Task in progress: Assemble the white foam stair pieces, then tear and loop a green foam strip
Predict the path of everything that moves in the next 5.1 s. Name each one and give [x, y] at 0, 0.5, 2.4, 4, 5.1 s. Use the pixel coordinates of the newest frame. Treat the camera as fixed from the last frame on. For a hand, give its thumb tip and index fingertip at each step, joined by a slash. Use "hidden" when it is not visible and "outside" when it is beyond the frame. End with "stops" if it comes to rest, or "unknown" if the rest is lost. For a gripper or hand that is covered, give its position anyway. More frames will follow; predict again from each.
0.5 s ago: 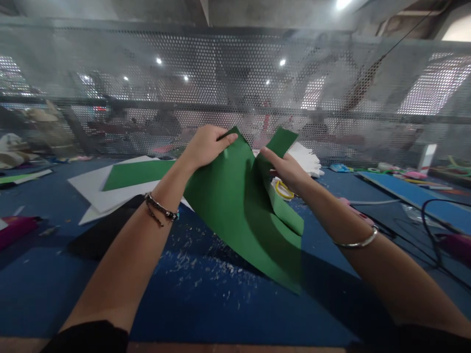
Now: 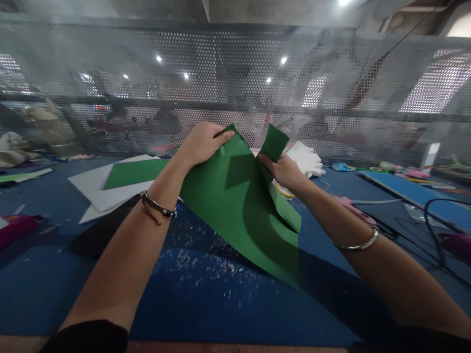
large green foam sheet: [232, 198] [222, 190] [207, 172] [203, 159] [189, 150]
green foam strip: [275, 184] [262, 170] [261, 174] [279, 169] [301, 163]
left hand: [232, 133]/[215, 146] [229, 128]/[213, 142] [197, 100]/[186, 121] [171, 93]/[156, 111] [156, 82]/[150, 107]
right hand: [258, 157]/[259, 162] [251, 164]/[250, 166] [250, 169]/[248, 170] [268, 150]/[263, 157] [299, 143]/[297, 144]

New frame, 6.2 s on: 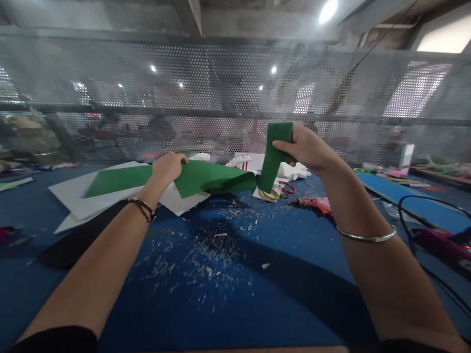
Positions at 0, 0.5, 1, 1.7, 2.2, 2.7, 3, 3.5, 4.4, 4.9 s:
large green foam sheet: [208, 177] [190, 168] [232, 140] [221, 200] [245, 138] [195, 163] [200, 166] stops
green foam strip: [276, 150] [276, 151] [308, 140] [283, 148] [307, 129] [299, 137] [262, 181] [247, 140] [231, 217] [231, 216]
left hand: [187, 164]/[183, 160] [170, 137]/[184, 137] [203, 109]/[218, 103] [202, 179]/[208, 186] [210, 107]/[216, 108] [179, 150]/[178, 144] [201, 159]/[201, 142] [251, 178]/[250, 176] [239, 266]/[233, 271] [237, 270]/[230, 274]
right hand: [272, 147]/[274, 145] [273, 152]/[276, 124] [306, 128]/[298, 116] [294, 138]/[280, 121] [332, 120]/[328, 102] [320, 123]/[312, 110] [259, 170]/[252, 159] [250, 159]/[250, 150] [247, 287]/[244, 278] [245, 265]/[244, 271]

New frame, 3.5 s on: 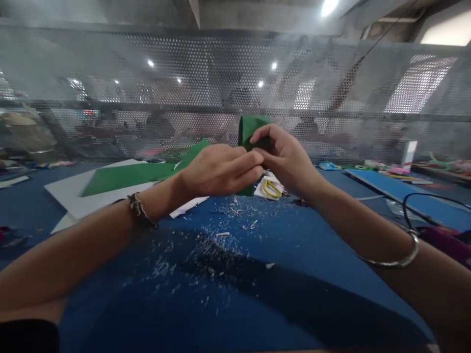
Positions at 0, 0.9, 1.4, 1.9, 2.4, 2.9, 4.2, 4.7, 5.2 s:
green foam strip: [251, 135] [234, 215] stops
left hand: [255, 175]/[254, 174] [242, 266]/[236, 271] [240, 270]/[233, 274] [243, 267]/[242, 268] [240, 273]/[236, 270] [241, 264]/[235, 268] [240, 255]/[235, 264] stops
right hand: [254, 155]/[254, 146] [250, 287]/[248, 278] [249, 265]/[247, 271] [250, 265]/[249, 269] [249, 270]/[246, 269] [251, 260]/[252, 266] [251, 263]/[248, 263] [249, 261]/[246, 264] [248, 258]/[246, 266]

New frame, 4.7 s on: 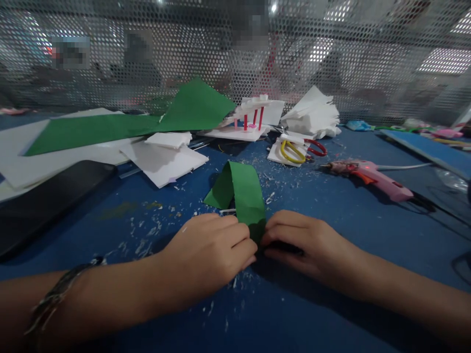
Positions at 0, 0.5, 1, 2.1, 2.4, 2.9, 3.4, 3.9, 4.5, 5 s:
green foam strip: [245, 185] [248, 183] [250, 184] [253, 184] [253, 184] [253, 184] [256, 184] [256, 183] [259, 184] [260, 183]
left hand: [260, 250]/[248, 252] [259, 251]/[247, 255] [255, 252]/[250, 259] [259, 249]/[254, 254] [256, 245]/[247, 254] [253, 242]/[242, 251] [254, 238]/[249, 245] [259, 243]/[248, 244] [253, 241]/[255, 245] [251, 242]/[255, 247]
right hand: [267, 249]/[262, 253] [267, 248]/[264, 257] [269, 249]/[267, 259] [267, 247]/[266, 254] [269, 247]/[266, 253] [267, 244]/[266, 251] [268, 242]/[265, 248] [278, 247]/[268, 250] [277, 246]/[274, 251] [272, 257]/[274, 254]

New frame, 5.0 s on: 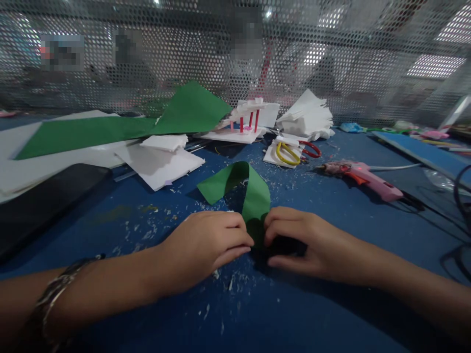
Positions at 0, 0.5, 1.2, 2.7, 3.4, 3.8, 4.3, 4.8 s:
left hand: [247, 244]/[251, 248] [244, 245]/[248, 247] [82, 193]/[76, 167] [247, 245]/[244, 245] [251, 242]/[244, 239] [249, 240]/[248, 232] [249, 237]/[243, 236] [245, 235]/[246, 231]
right hand: [267, 258]/[269, 255] [264, 245]/[263, 252] [262, 242]/[266, 252] [269, 240]/[265, 251] [267, 238]/[264, 250] [268, 234]/[263, 248] [266, 233]/[259, 247] [264, 230]/[258, 244]

